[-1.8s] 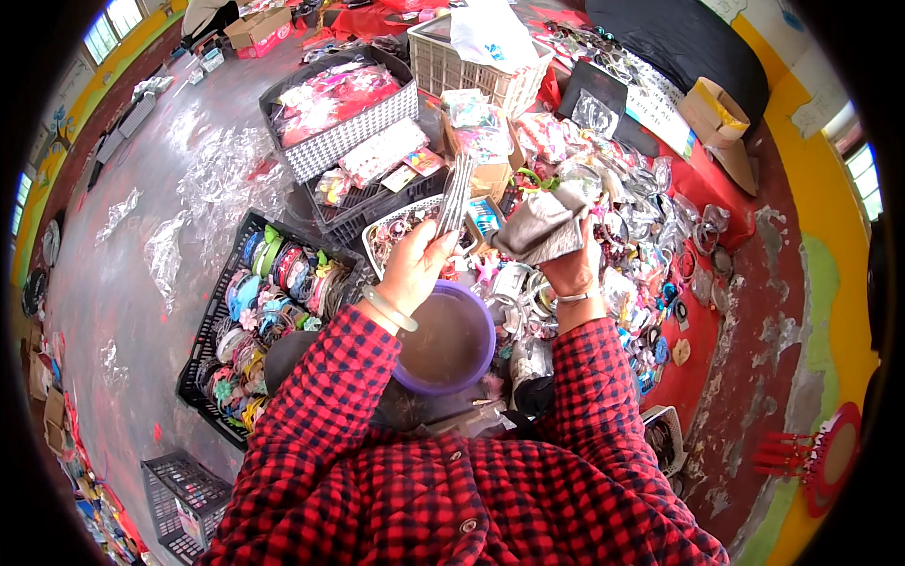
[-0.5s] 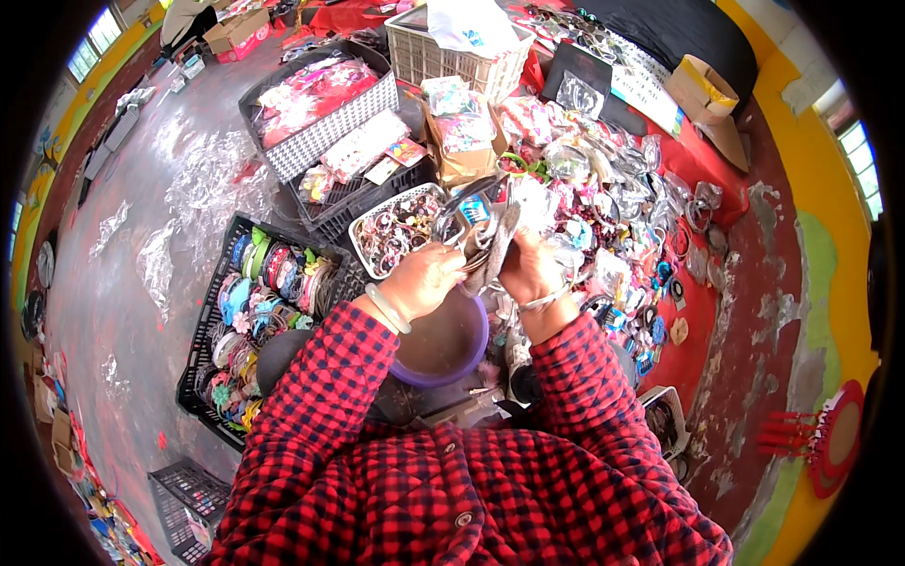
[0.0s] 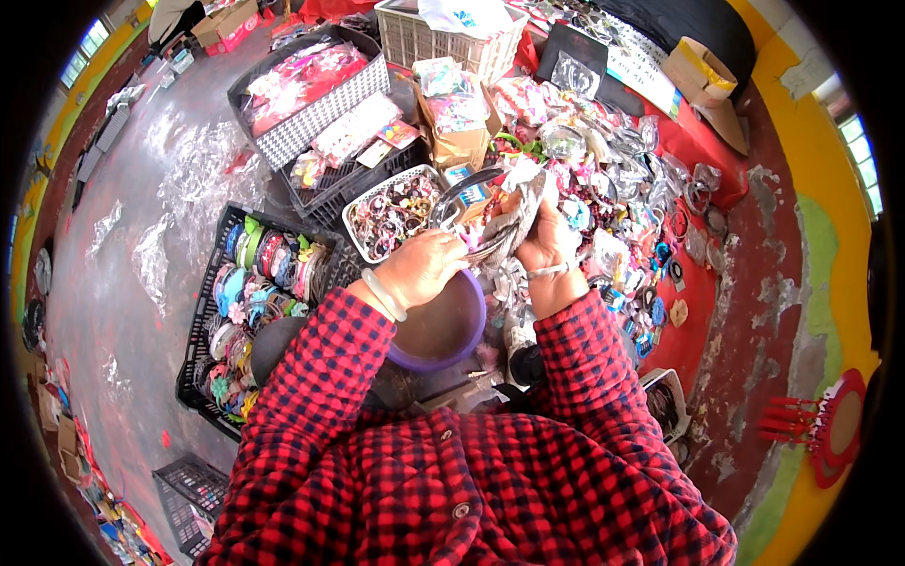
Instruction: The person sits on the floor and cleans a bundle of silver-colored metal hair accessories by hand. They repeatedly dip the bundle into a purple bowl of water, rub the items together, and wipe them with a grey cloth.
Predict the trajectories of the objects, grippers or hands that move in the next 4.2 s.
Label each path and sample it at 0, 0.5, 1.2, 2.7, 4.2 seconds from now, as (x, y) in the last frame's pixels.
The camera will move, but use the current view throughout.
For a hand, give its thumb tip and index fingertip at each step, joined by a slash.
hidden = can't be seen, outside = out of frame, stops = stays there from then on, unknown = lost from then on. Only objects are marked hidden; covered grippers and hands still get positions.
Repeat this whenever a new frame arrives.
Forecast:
bundle of silver metal headbands: (467, 209) (263, 147) (339, 179) (381, 163) (392, 162)
grey cloth: (518, 216) (459, 254) (433, 304) (438, 309) (429, 305)
left hand: (462, 266)/(463, 258) (282, 185)/(288, 179) (345, 213)/(348, 217) (399, 183)/(394, 194) (409, 184)/(405, 194)
right hand: (544, 183)/(524, 186) (450, 263)/(454, 253) (442, 332)/(424, 314) (430, 301)/(425, 290) (425, 305)/(418, 288)

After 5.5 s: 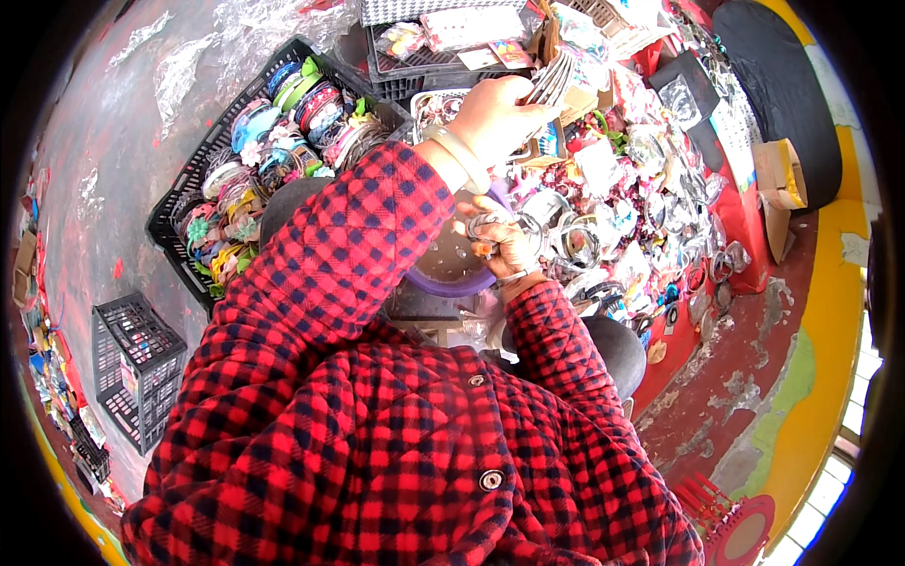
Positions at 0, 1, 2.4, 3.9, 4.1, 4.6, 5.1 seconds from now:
bundle of silver metal headbands: (549, 82) (553, 85) (552, 83) (515, 75) (540, 88) (570, 82) (578, 107)
grey cloth: (482, 232) (490, 240) (486, 236) (559, 191) (604, 160) (610, 154) (613, 179)
left hand: (556, 113)/(538, 118) (551, 118)/(539, 121) (560, 113)/(540, 118) (534, 99)/(530, 94) (555, 130)/(561, 110) (562, 106)/(568, 99) (572, 134)/(576, 127)
right hand: (480, 224)/(480, 202) (483, 213)/(488, 229) (497, 205)/(490, 211) (588, 172)/(562, 158) (637, 149)/(618, 130) (648, 169)/(644, 156) (653, 183)/(647, 177)

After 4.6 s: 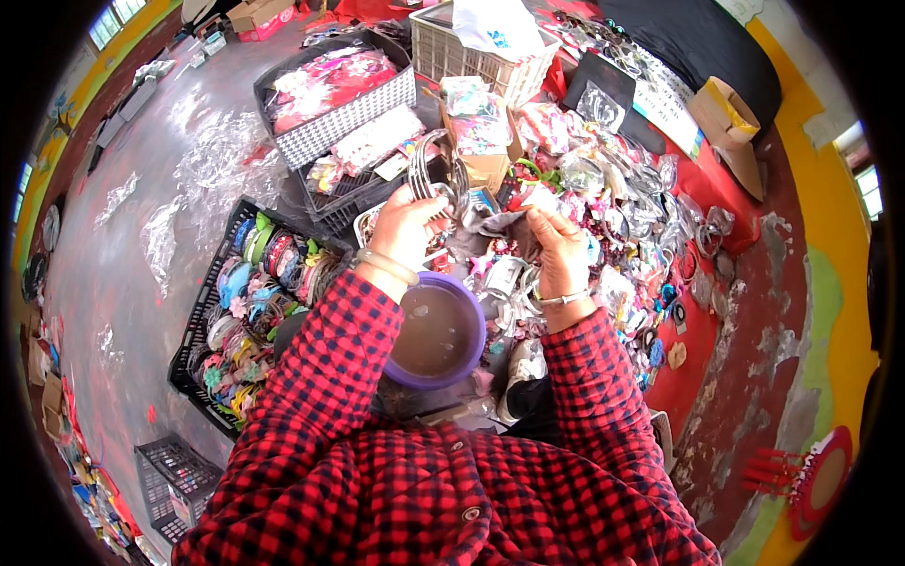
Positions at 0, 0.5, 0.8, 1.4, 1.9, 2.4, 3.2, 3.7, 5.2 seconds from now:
bundle of silver metal headbands: (436, 173) (457, 189) (452, 190) (472, 232) hidden hidden (483, 266) (470, 261) (459, 269)
grey cloth: (495, 218) (512, 237) (509, 256) (518, 234) (484, 259) (466, 269) (516, 279) (563, 213) (476, 292)
left hand: (437, 198)/(441, 188) (461, 216)/(464, 207) (464, 225)/(465, 207) (476, 247)/(486, 229) (490, 277)/(500, 274) (480, 286)/(481, 283) (443, 283)/(451, 273) (453, 272)/(453, 271) (449, 282)/(463, 274)
right hand: (534, 213)/(528, 202) (549, 221)/(543, 218) (543, 213)/(536, 210) (565, 197)/(558, 184) (521, 227)/(512, 208) (467, 250)/(487, 257) (550, 212)/(535, 233) (583, 202)/(575, 184) (494, 255)/(496, 259)

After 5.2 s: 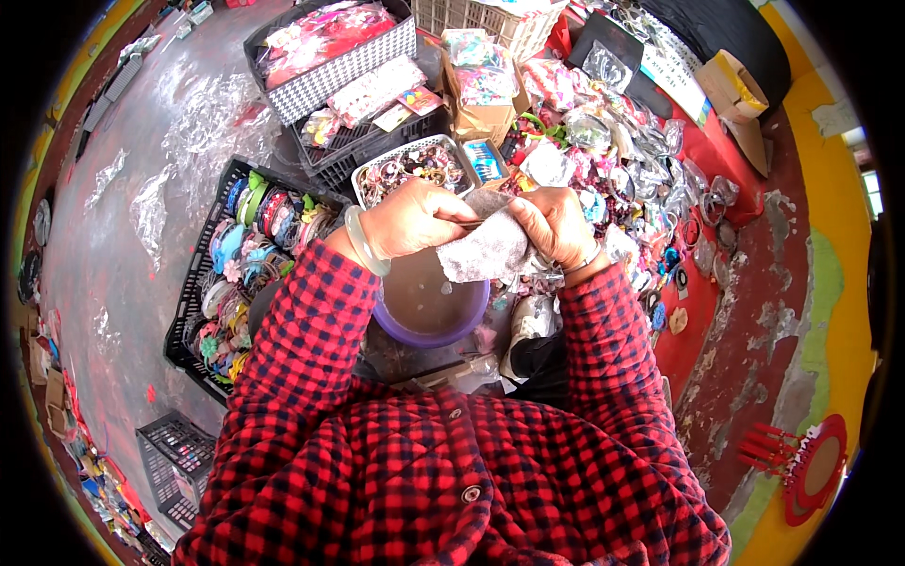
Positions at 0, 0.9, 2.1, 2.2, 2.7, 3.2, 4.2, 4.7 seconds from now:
bundle of silver metal headbands: (471, 219) (465, 154) (452, 156) (447, 157) (438, 185) (450, 173) (434, 174) (226, 205)
grey cloth: (489, 245) (495, 177) (459, 207) (454, 210) (449, 210) (451, 227) (471, 219) (479, 245)
left hand: (461, 233)/(475, 225) (459, 181)/(464, 172) (443, 154)/(467, 164) (436, 150)/(461, 161) (409, 136)/(432, 157) (448, 159)/(469, 169) (405, 131)/(425, 141) (234, 242)/(240, 224)
right hand: (511, 205)/(511, 210) (533, 171)/(507, 157) (458, 216)/(458, 203) (456, 216)/(455, 199) (454, 244)/(446, 231) (453, 230)/(453, 216) (467, 236)/(466, 217) (478, 235)/(487, 231)

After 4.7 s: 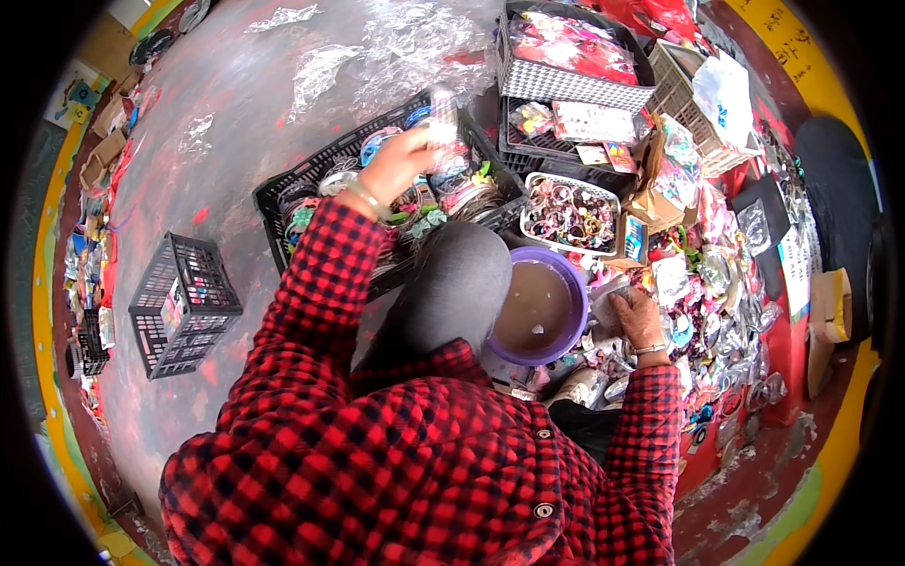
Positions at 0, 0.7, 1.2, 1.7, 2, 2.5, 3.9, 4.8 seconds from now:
bundle of silver metal headbands: (441, 119) hidden hidden hidden (424, 187) stops
grey cloth: (609, 304) (631, 320) (693, 378) (649, 374) (590, 338) (586, 323) (648, 329) (638, 342)
hair accessories in clear plastic wrap: hidden hidden hidden hidden hidden hidden (673, 245) (683, 275)
left hand: (443, 154)/(455, 145) (408, 209)/(398, 204) (587, 163)/(592, 156) (652, 253)/(636, 254) (654, 273)/(644, 274) (641, 286)/(633, 284) (649, 264)/(656, 256) (639, 306)/(647, 295)
right hand: (616, 297)/(620, 298) (647, 310)/(651, 311) (712, 361)/(721, 357) (661, 362)/(661, 362) (584, 366)/(586, 347) (586, 341)/(586, 344) (678, 298)/(674, 289) (672, 304)/(669, 295)

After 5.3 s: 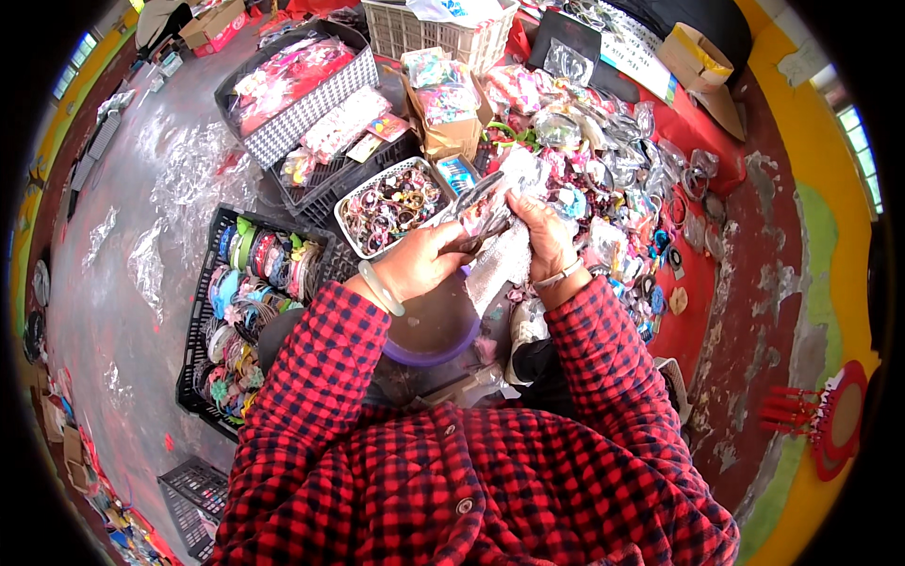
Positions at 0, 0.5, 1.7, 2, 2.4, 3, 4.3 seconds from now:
grey cloth: (498, 263) (515, 236) (509, 221) (552, 186) (441, 213) (448, 286) (477, 276)
hair accessories in clear plastic wrap: (481, 208) (471, 204) (457, 194) (454, 208) (451, 219) (444, 238) (460, 243)
left hand: (465, 255)/(469, 243) (456, 244)/(460, 235) (452, 231)/(460, 222) (455, 240)/(459, 235) (465, 243)/(471, 236) (456, 268)/(469, 257) (463, 279)/(470, 268)
right hand: (512, 197)/(501, 193) (552, 179)/(535, 186) (565, 176)/(550, 173) (591, 165)/(575, 156) (461, 238)/(457, 204) (443, 259)/(473, 251) (461, 263)/(487, 260)

